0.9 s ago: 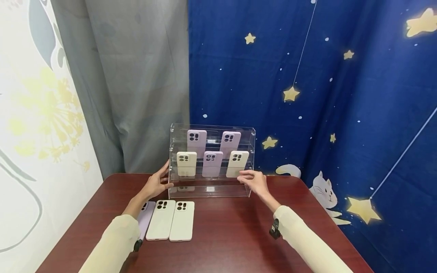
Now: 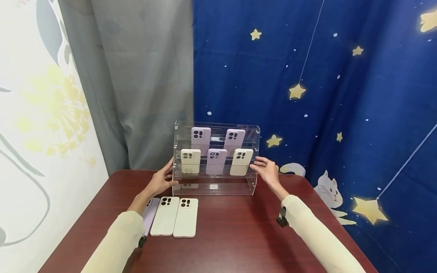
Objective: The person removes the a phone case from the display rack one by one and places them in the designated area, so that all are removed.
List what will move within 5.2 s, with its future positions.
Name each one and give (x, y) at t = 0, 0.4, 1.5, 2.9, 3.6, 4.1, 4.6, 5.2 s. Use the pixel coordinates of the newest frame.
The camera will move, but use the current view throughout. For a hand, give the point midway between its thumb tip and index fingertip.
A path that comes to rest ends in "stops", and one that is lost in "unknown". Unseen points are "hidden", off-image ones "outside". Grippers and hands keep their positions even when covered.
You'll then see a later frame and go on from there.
cream phone case: (241, 162) (241, 162) (242, 161) (239, 153) (228, 162) (224, 172) (218, 185) (213, 197)
right hand: (250, 162) (249, 157) (247, 156) (244, 149) (235, 155) (231, 159) (223, 172) (218, 183)

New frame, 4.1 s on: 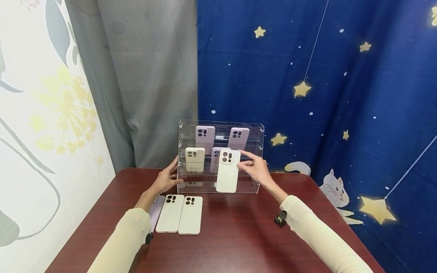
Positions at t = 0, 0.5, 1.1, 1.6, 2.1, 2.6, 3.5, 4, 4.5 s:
cream phone case: (228, 171) (222, 184) (217, 195) (213, 203) (212, 209) (211, 213) stops
right hand: (235, 158) (227, 170) (222, 182) (218, 189) (216, 196) (215, 201) (216, 202) (220, 190) (224, 176)

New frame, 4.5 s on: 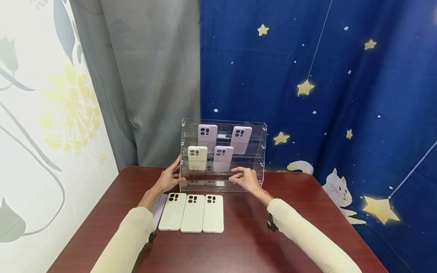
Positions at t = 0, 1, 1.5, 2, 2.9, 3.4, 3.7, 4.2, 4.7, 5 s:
lavender phone case: (223, 159) (223, 159) (223, 159) (223, 159) (224, 156) (225, 152) (226, 150) (230, 150) (232, 155) (233, 164)
right hand: (226, 175) (233, 160) (229, 156) (227, 154) (229, 151) (231, 147) (233, 147) (236, 147) (238, 148) (240, 151)

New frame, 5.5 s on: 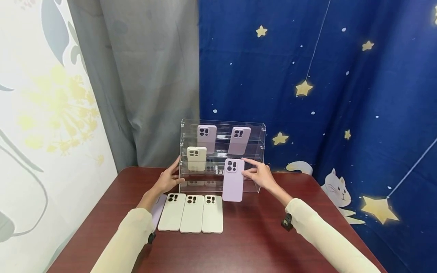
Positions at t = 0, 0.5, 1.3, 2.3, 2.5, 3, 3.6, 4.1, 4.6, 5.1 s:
lavender phone case: (234, 180) (234, 191) (234, 207) (233, 213) stops
right hand: (238, 166) (238, 178) (237, 194) (235, 201) (236, 201) (237, 192) (228, 176) (222, 166) (216, 159) (207, 154)

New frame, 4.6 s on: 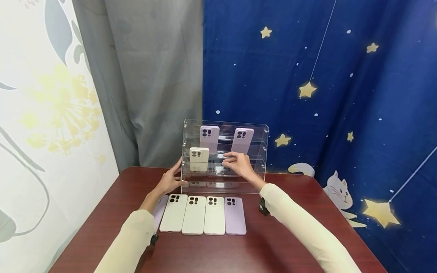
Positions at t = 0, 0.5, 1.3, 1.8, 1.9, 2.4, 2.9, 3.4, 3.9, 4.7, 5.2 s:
cream phone case: (199, 159) (199, 159) (199, 159) (201, 158) (202, 157) (206, 151) (214, 150) (224, 155) (234, 170) (252, 187) (257, 199)
right hand: (218, 160) (210, 155) (202, 152) (204, 151) (204, 151) (210, 145) (217, 143) (229, 146) (237, 154) (255, 171) (258, 182)

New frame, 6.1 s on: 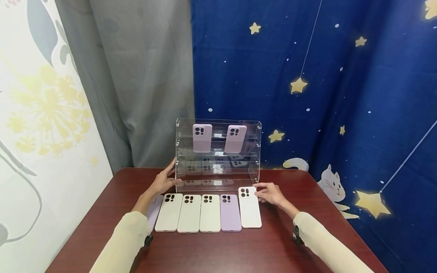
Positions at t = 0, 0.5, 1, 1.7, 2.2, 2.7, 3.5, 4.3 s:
right hand: (251, 190) (250, 196) (251, 200) (251, 180) (251, 160) (249, 148) (242, 136) (241, 131)

